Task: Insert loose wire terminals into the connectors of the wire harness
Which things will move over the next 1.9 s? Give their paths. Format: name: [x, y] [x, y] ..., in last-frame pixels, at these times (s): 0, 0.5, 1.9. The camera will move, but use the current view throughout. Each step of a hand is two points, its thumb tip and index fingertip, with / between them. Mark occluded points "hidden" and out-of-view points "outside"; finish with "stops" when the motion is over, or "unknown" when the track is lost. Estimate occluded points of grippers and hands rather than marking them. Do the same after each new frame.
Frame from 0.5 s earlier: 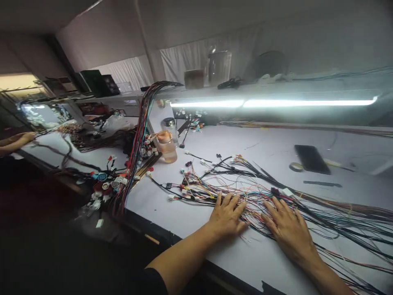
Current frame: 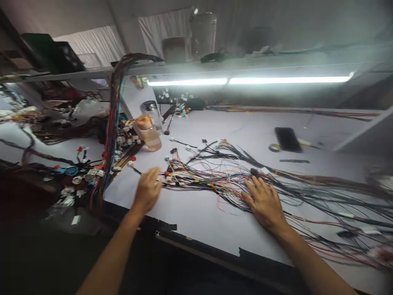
multicolored wire harness: [249, 181] [245, 180] [239, 181]
left hand: [163, 180]/[164, 169] [202, 165]/[203, 155] [250, 170]/[257, 164]
right hand: [245, 193]/[246, 183] [245, 190]/[250, 188] [242, 194]/[245, 196]

